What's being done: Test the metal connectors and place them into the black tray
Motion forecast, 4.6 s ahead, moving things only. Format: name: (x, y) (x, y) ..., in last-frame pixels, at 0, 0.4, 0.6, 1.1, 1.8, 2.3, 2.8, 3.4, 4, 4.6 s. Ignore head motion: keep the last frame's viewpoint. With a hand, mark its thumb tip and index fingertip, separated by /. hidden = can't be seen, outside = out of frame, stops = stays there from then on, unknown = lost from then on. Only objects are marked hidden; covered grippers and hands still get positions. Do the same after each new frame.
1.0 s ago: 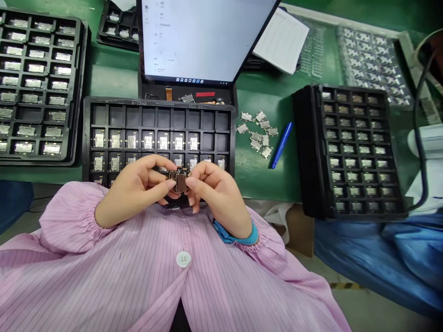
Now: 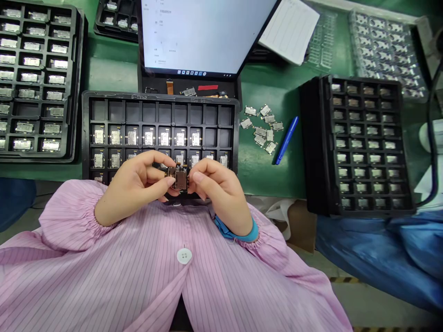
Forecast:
small metal connector: (181, 179) (182, 179) (186, 178) (189, 176) stops
right hand: (192, 171)/(193, 182) (186, 178)/(193, 185) (189, 175)/(197, 184) (192, 173)/(201, 181) (192, 173)/(201, 181) (191, 172)/(200, 180) (192, 170)/(200, 180) stops

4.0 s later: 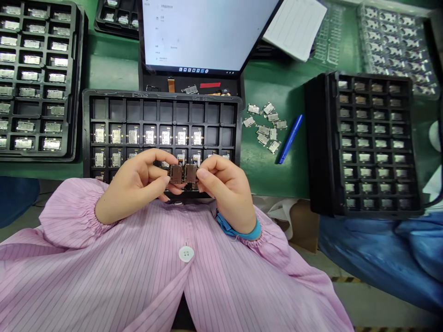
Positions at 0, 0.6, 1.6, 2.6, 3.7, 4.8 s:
small metal connector: (177, 173) (177, 174) (176, 175) (182, 162) (212, 139) (212, 139)
small metal connector: (191, 173) (191, 174) (189, 174) (192, 163) (227, 139) (227, 139)
left hand: (175, 177)/(176, 164) (173, 176)/(174, 163) (173, 176)/(175, 164) (192, 165)/(187, 157) (180, 172)/(176, 157) (177, 174)/(175, 162)
right hand: (196, 167)/(202, 180) (195, 168)/(201, 180) (194, 168)/(200, 179) (193, 162)/(199, 158) (271, 150)/(279, 142) (255, 156)/(259, 148)

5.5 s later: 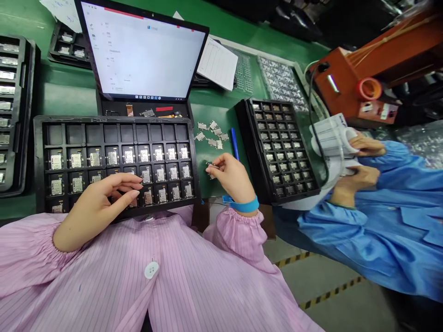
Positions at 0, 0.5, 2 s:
small metal connector: (210, 167) (144, 184) (139, 187)
small metal connector: (212, 173) (149, 179) (151, 187)
left hand: (139, 191)/(141, 179) (151, 190)/(145, 181) (141, 197)/(139, 179)
right hand: (208, 167)/(216, 164) (141, 183)/(149, 175) (154, 185)/(163, 192)

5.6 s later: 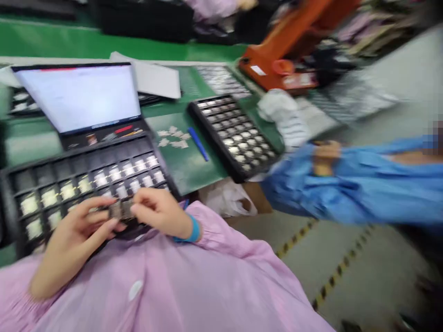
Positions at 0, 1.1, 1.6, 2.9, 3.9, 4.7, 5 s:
small metal connector: (116, 211) (112, 211) (113, 210) (110, 210) (110, 208) (93, 160) (100, 157)
small metal connector: (127, 209) (125, 207) (126, 206) (123, 206) (122, 205) (114, 154) (116, 154)
left hand: (114, 224)/(110, 204) (109, 220)/(109, 201) (112, 222)/(110, 201) (109, 219)/(107, 202) (109, 218)/(108, 202) (95, 164)/(94, 157) (101, 160)/(100, 151)
right hand: (124, 212)/(135, 216) (126, 201)/(136, 213) (127, 200)/(137, 212) (123, 200)/(133, 211) (121, 200)/(131, 210) (115, 151)/(124, 153) (149, 133)/(156, 138)

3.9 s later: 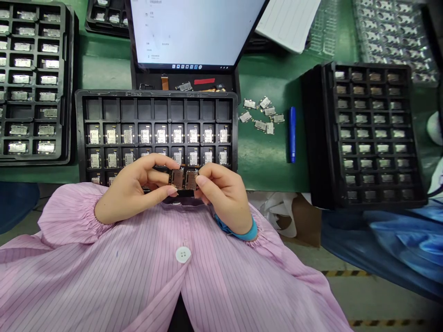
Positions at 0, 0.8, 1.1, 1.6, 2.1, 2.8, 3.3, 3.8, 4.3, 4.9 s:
small metal connector: (178, 178) (166, 111) (175, 110) stops
small metal connector: (192, 180) (191, 112) stops
small metal connector: hidden hidden hidden (260, 127) (280, 130) (185, 173) (168, 181) (171, 176) stops
small metal connector: hidden hidden hidden hidden (284, 119) (192, 170) (175, 175) (179, 175) (185, 173) (184, 173)
left hand: (178, 190)/(177, 169) (167, 117)/(166, 108) (176, 115)/(176, 102) (175, 169)/(175, 145) (160, 190)/(161, 165) (178, 173)/(179, 176) (170, 170)/(166, 177) (174, 165)/(170, 169) (171, 160)/(166, 166) (169, 161)/(167, 165)
right hand: (195, 176)/(201, 191) (194, 107)/(205, 114) (260, 94)/(266, 105) (258, 134)/(268, 128) (270, 133)/(280, 126) (184, 186)/(202, 166) (173, 185)/(183, 176) (182, 177)/(193, 189) (189, 176)/(199, 187) (187, 176)/(199, 188)

